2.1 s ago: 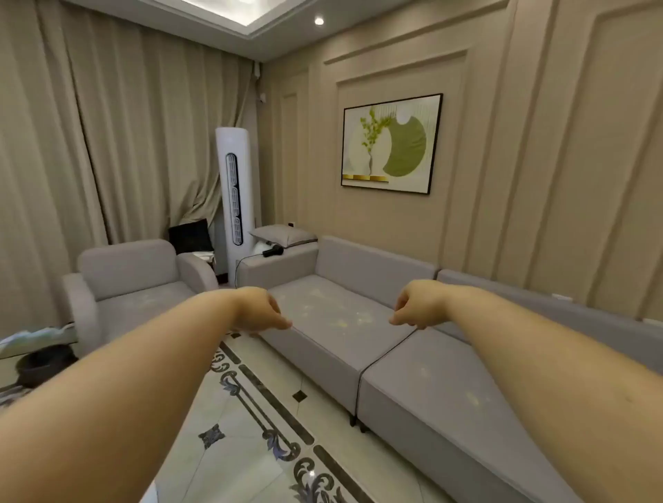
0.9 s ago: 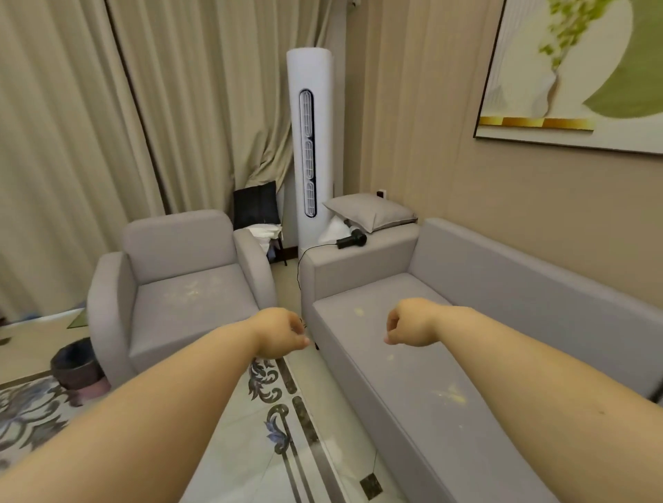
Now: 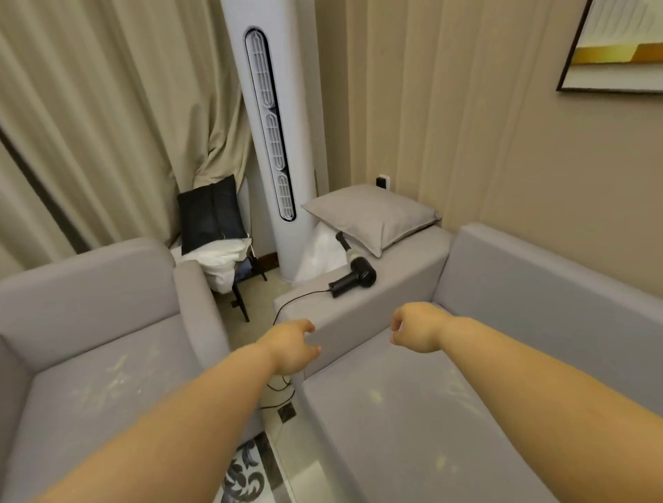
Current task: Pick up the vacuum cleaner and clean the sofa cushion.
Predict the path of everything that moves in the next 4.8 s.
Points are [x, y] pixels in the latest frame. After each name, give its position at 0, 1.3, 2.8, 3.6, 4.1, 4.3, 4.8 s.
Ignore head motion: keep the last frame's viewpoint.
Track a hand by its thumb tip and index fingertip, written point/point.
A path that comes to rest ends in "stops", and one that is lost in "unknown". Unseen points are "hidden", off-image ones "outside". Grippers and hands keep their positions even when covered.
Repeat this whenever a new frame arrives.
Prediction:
black corded handheld vacuum cleaner: [360, 272] [361, 256] [398, 385] [406, 369] [396, 368] [397, 371] [405, 400]
left hand: [320, 344]/[312, 323] [354, 279]/[351, 275] [356, 407]/[373, 362] [379, 394]/[384, 355] [371, 387]/[379, 353] [372, 391]/[380, 356] [382, 426]/[386, 384]
right hand: [392, 334]/[398, 333] [356, 266]/[363, 285] [369, 418]/[378, 405] [388, 384]/[399, 378] [376, 382]/[389, 379] [377, 390]/[388, 387] [387, 427]/[393, 420]

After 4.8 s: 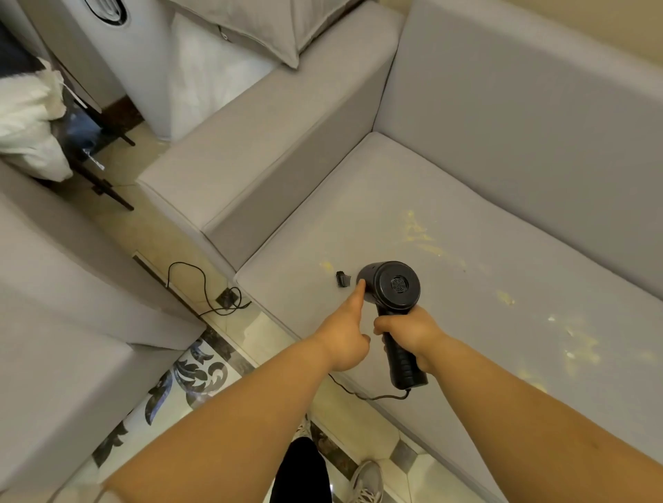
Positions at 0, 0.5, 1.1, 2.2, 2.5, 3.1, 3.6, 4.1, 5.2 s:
black corded handheld vacuum cleaner: [393, 292] [366, 252] [378, 283] [377, 280] [389, 288] [389, 300] [411, 275] [387, 249] [455, 362]
left hand: [367, 336]/[361, 276] [344, 299]/[336, 243] [359, 322]/[350, 261] [360, 323]/[348, 262] [370, 334]/[357, 270] [376, 345]/[356, 281] [398, 324]/[378, 254] [371, 285]/[358, 231] [439, 410]/[417, 336]
right hand: [374, 334]/[379, 321] [346, 290]/[354, 275] [359, 323]/[365, 315] [363, 321]/[366, 309] [373, 331]/[377, 318] [376, 339]/[379, 328] [394, 316]/[398, 303] [371, 283]/[375, 276] [439, 409]/[442, 396]

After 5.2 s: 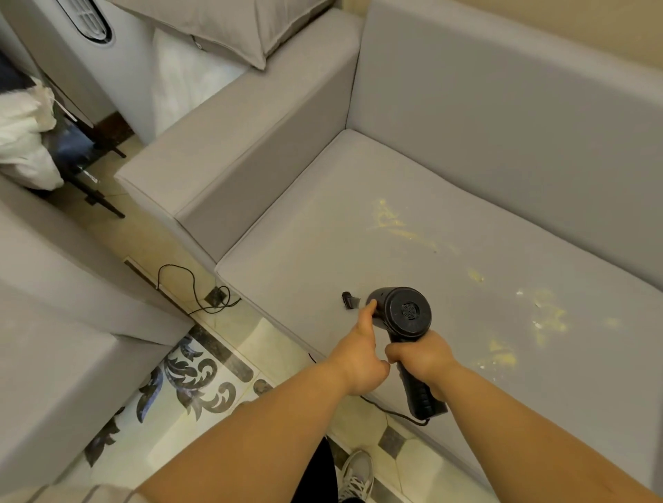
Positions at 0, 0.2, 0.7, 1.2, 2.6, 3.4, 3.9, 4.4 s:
black corded handheld vacuum cleaner: [403, 317] [408, 310] [408, 309] [404, 237] [420, 241] [404, 180] [421, 204] [425, 178]
left hand: [388, 361]/[370, 297] [392, 354]/[376, 289] [392, 353]/[377, 288] [384, 272]/[378, 215] [394, 267]/[395, 222] [398, 170]/[385, 162] [418, 193]/[400, 184] [421, 168]/[405, 159]
right hand: [388, 360]/[392, 349] [392, 352]/[394, 342] [393, 348]/[397, 338] [383, 271]/[390, 261] [402, 274]/[408, 263] [383, 203]/[390, 196] [400, 232]/[404, 227] [404, 208]/[409, 201]

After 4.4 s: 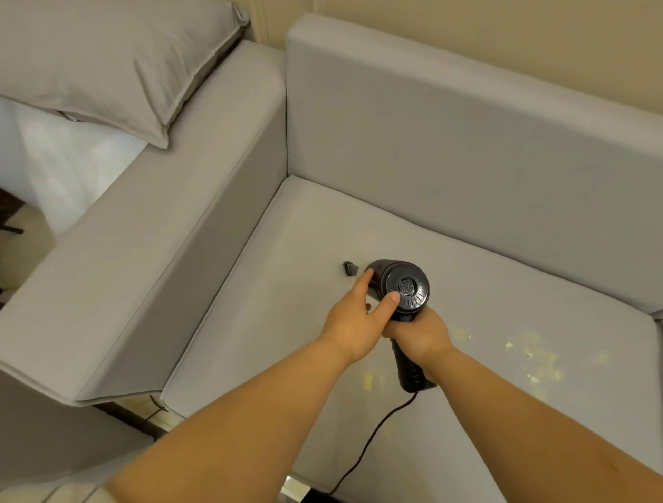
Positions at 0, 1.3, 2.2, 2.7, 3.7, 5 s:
black corded handheld vacuum cleaner: [401, 291] [441, 358] [428, 349] [373, 277] [406, 369] [372, 258]
left hand: [395, 293]/[371, 264] [438, 362]/[403, 331] [426, 355]/[391, 325] [366, 277]/[344, 256] [401, 371]/[373, 347] [364, 248]/[346, 235]
right hand: [381, 331]/[384, 314] [426, 404]/[422, 383] [416, 393]/[415, 378] [357, 313]/[361, 295] [394, 415]/[394, 390] [352, 290]/[359, 274]

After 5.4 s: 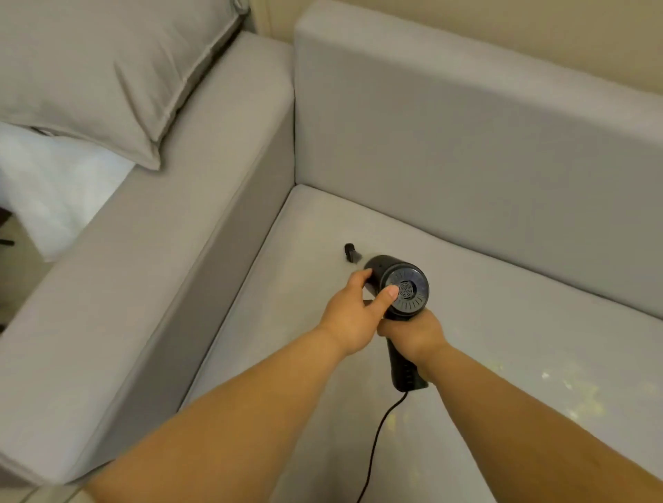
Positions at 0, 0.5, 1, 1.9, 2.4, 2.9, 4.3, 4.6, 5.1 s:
black corded handheld vacuum cleaner: [400, 290] [408, 299] [379, 295] [362, 297] [438, 375] [481, 385] [488, 372] [519, 416] [473, 360]
left hand: [395, 286]/[370, 267] [399, 291]/[375, 278] [371, 291]/[348, 271] [353, 294]/[329, 274] [437, 382]/[394, 349] [486, 391]/[432, 355] [489, 376]/[441, 342] [525, 423]/[468, 380] [471, 363]/[427, 331]
right hand: [378, 330]/[380, 315] [388, 349]/[393, 336] [361, 338]/[368, 322] [348, 344]/[354, 329] [428, 429]/[430, 412] [470, 441]/[466, 420] [474, 425]/[472, 408] [507, 470]/[504, 450] [458, 409]/[459, 392]

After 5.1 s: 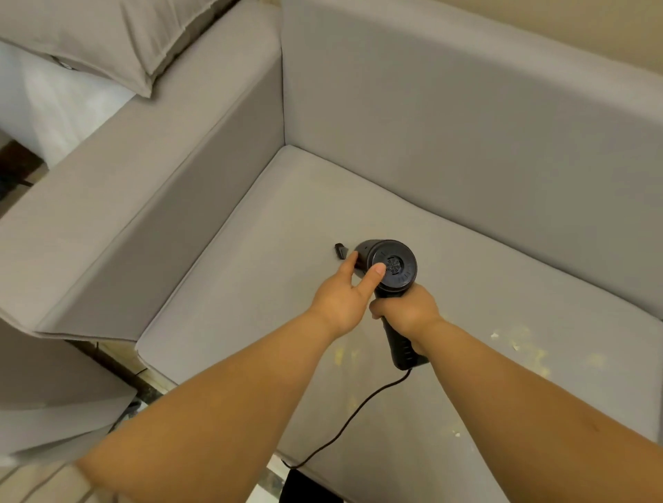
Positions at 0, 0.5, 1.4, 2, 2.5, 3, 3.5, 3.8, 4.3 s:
black corded handheld vacuum cleaner: [390, 270] [410, 315] [408, 249] [436, 324] [455, 335] [405, 253] [422, 304] [444, 352] [429, 320]
left hand: [380, 262]/[357, 248] [403, 311]/[375, 292] [401, 238]/[379, 226] [433, 318]/[401, 294] [454, 329]/[419, 300] [399, 242]/[376, 230] [417, 297]/[389, 277] [443, 350]/[408, 320] [424, 318]/[392, 293]
right hand: [372, 313]/[376, 300] [393, 363]/[399, 348] [386, 291]/[392, 279] [413, 372]/[417, 359] [429, 386]/[431, 368] [383, 296]/[388, 284] [402, 350]/[407, 337] [423, 404]/[426, 387] [410, 367]/[415, 351]

